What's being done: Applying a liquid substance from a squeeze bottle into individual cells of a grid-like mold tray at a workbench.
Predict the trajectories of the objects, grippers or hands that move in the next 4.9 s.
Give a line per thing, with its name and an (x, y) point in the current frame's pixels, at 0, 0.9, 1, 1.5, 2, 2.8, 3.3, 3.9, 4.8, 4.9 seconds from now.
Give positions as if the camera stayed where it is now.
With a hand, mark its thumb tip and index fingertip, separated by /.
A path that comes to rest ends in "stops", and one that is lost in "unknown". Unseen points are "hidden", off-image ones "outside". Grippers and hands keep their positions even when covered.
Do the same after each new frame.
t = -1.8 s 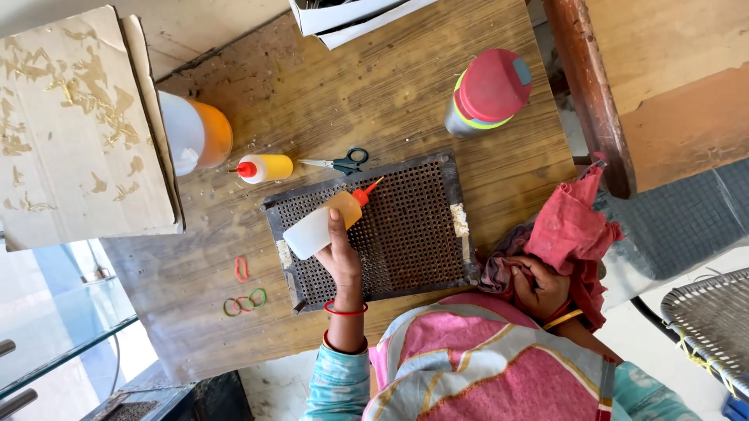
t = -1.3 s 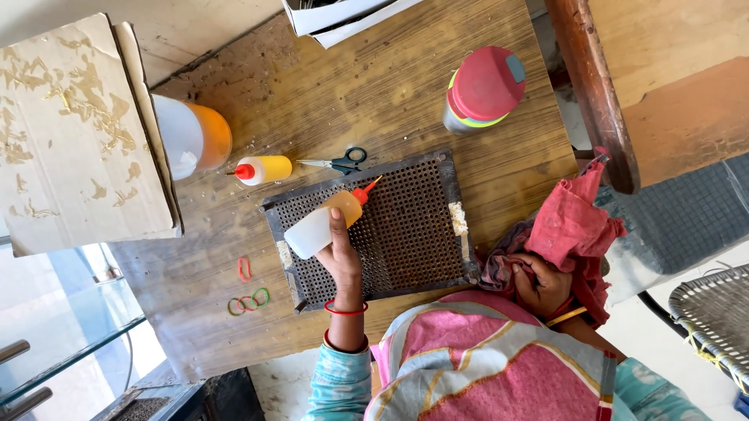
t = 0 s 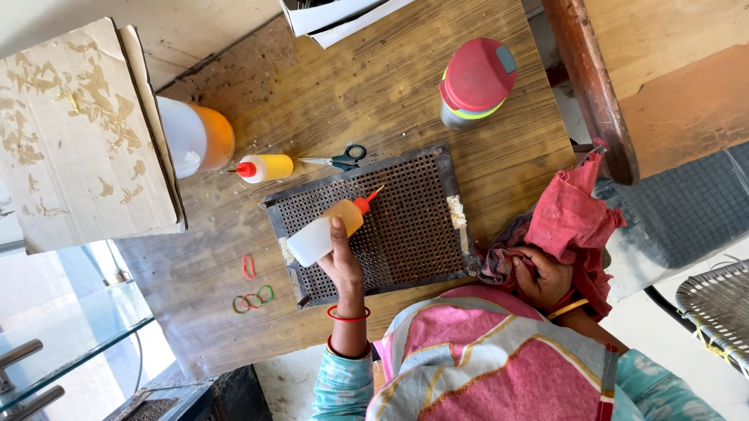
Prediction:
translucent squeeze bottle with red nozzle and amber liquid: (328, 232) (328, 237) (328, 237) (329, 241) (331, 247) (330, 255) (331, 257) (332, 263) stops
left hand: (335, 221)/(333, 212) (335, 226)/(335, 218) (336, 227)/(336, 219) (335, 232)/(336, 224) (335, 237)/(337, 230) (337, 246)/(337, 236) (338, 249)/(337, 238) (338, 255)/(338, 243) (340, 259)/(340, 249) (341, 259)/(342, 250)

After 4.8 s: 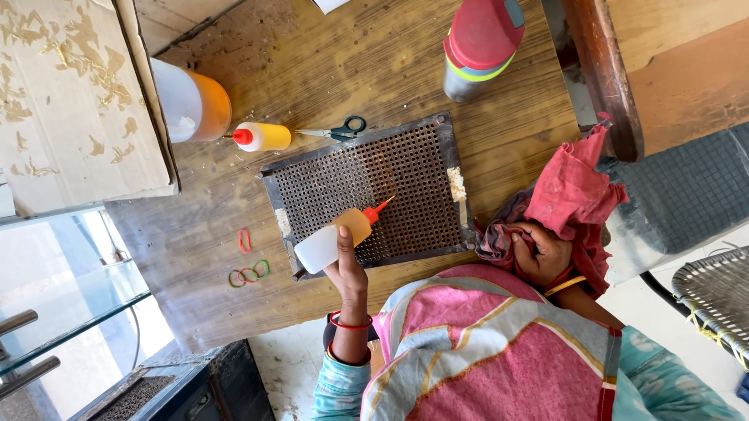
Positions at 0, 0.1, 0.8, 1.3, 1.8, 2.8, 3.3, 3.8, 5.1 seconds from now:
translucent squeeze bottle with red nozzle and amber liquid: (335, 240) (336, 239) (336, 246) (337, 247) (339, 251) (340, 257) (340, 261) (340, 263) (340, 269)
left hand: (341, 230)/(342, 222) (343, 230)/(343, 223) (343, 238)/(340, 227) (345, 239)/(343, 230) (346, 242)/(345, 235) (349, 250)/(346, 241) (350, 253)/(346, 241) (351, 256)/(346, 246) (351, 263)/(347, 250)

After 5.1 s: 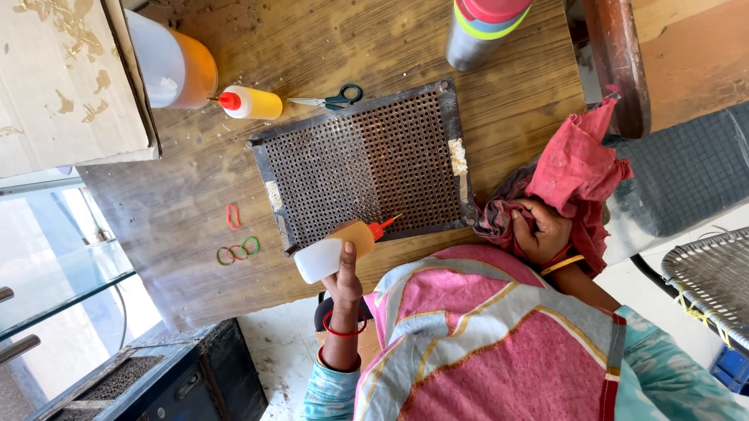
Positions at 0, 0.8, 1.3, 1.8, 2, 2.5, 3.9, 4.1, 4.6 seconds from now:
translucent squeeze bottle with red nozzle and amber liquid: (336, 250) (340, 252) (340, 255) (339, 257) (341, 257) (318, 226) (315, 171) stops
left hand: (347, 244)/(343, 231) (352, 247)/(350, 229) (352, 251)/(352, 232) (353, 252)/(353, 233) (354, 253)/(354, 234) (322, 220)/(326, 206) (323, 158)/(323, 153) stops

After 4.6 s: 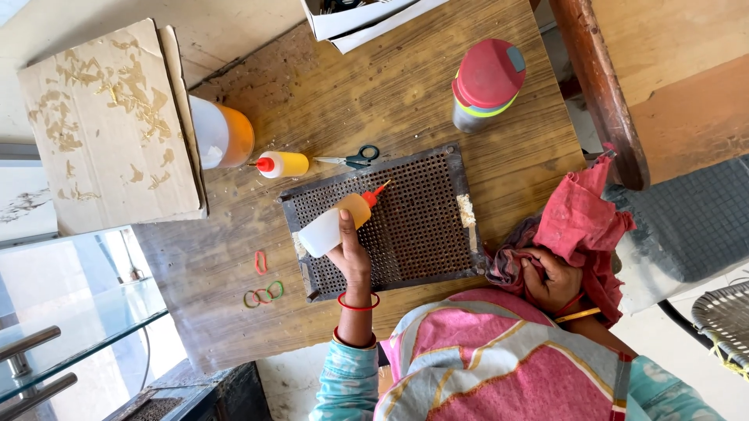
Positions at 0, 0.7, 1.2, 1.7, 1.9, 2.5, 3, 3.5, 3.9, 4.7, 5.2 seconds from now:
translucent squeeze bottle with red nozzle and amber liquid: (336, 225) (336, 229) (336, 233) (336, 237) (337, 239) (337, 245) (339, 246) (339, 250) (341, 251) (341, 260) (343, 261)
left hand: (343, 215)/(342, 207) (343, 220)/(341, 212) (343, 224)/(342, 215) (342, 228)/(343, 217) (343, 230)/(342, 221) (344, 235)/(344, 226) (345, 238)/(344, 228) (347, 241)/(346, 229) (346, 242)/(347, 233) (349, 249)/(347, 238) (351, 253)/(347, 242)

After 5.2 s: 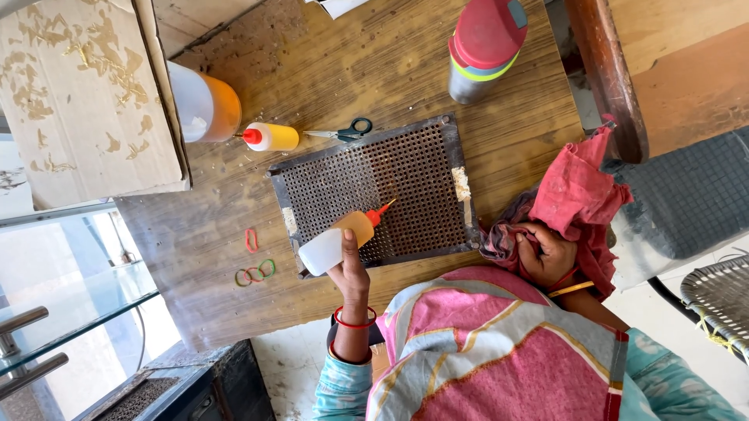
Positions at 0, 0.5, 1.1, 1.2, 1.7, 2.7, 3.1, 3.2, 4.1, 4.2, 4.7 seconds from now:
translucent squeeze bottle with red nozzle and amber liquid: (338, 242) (337, 243) (338, 249) (338, 250) (340, 253) (343, 257) (343, 261) (343, 261) (346, 269) stops
left hand: (347, 234)/(343, 224) (345, 235)/(344, 223) (347, 240)/(345, 227) (346, 242)/(344, 230) (349, 245)/(347, 232) (351, 249)/(348, 241) (351, 253)/(349, 245) (353, 254)/(350, 246) (355, 262)/(351, 250) stops

